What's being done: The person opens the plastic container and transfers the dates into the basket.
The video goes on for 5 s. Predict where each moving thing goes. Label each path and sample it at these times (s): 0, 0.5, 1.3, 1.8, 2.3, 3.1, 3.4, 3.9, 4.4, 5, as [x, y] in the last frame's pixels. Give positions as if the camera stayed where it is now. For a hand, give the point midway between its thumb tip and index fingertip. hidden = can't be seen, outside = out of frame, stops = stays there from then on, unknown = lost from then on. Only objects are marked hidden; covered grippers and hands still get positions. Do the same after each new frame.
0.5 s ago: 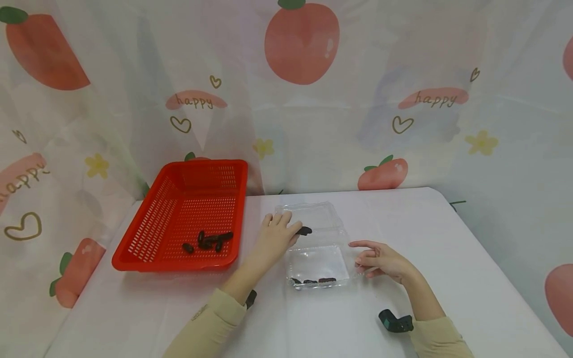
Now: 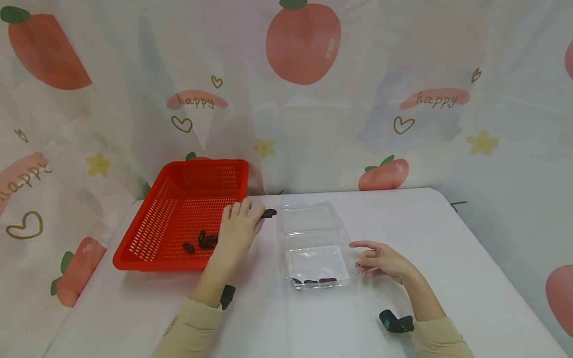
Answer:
dark brown date: [269, 213] [218, 208] [180, 225] [182, 240] stops
dark brown date: [328, 280] [328, 280] [328, 280] [328, 280] [328, 280] [328, 280] [328, 280] [328, 280] [328, 280] [324, 269]
left hand: [273, 216] [226, 210] [186, 226] [186, 232] [204, 221] [284, 231] [305, 245] [330, 264] [335, 272] [332, 270]

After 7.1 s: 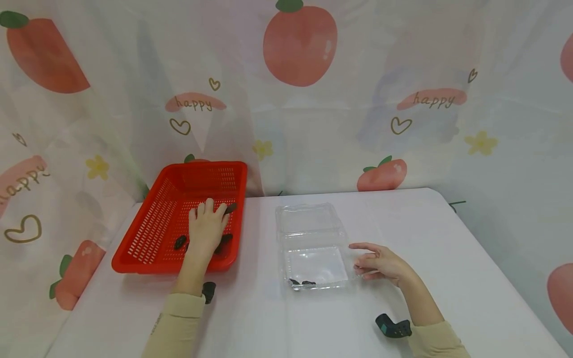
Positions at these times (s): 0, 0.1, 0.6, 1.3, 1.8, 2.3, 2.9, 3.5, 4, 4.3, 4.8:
dark brown date: [230, 209] [227, 210] [223, 215] hidden hidden [211, 225] stops
left hand: [238, 212] [236, 213] [231, 218] [230, 219] [241, 212] [277, 225] [313, 259] [319, 270] [322, 272] [324, 271] [327, 275]

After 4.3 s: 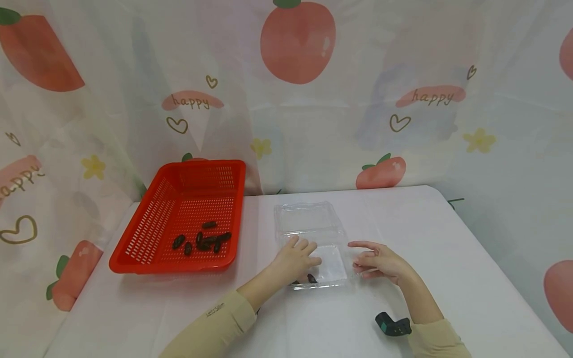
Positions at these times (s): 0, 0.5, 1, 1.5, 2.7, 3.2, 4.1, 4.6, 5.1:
dark brown date: [312, 278] [315, 278] [317, 278] [317, 260] [227, 204] [221, 214] [229, 230] stops
left hand: [323, 270] [327, 274] [324, 277] [326, 260] [238, 206] [232, 216] [234, 219] [250, 208] [287, 227]

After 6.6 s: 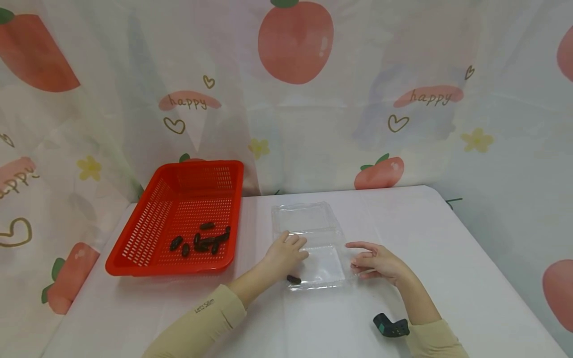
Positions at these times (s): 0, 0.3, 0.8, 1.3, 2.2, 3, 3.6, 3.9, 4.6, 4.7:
dark brown date: [294, 279] [294, 277] [295, 277] [295, 276] [298, 278] [305, 269] [299, 242] [283, 230] [220, 214] [214, 214]
left hand: [312, 267] [312, 265] [306, 271] [305, 269] [304, 275] [311, 269] [305, 242] [289, 232] [229, 218] [223, 218]

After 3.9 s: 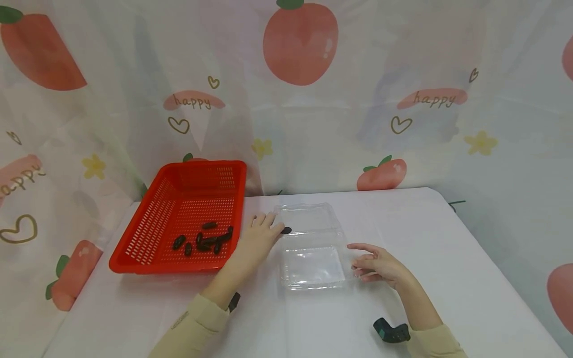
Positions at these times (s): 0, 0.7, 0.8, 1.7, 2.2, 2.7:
dark brown date: [286, 231] [223, 214] [217, 214] [215, 225] stops
left hand: [292, 232] [232, 217] [226, 217] [225, 225] [224, 224] unknown

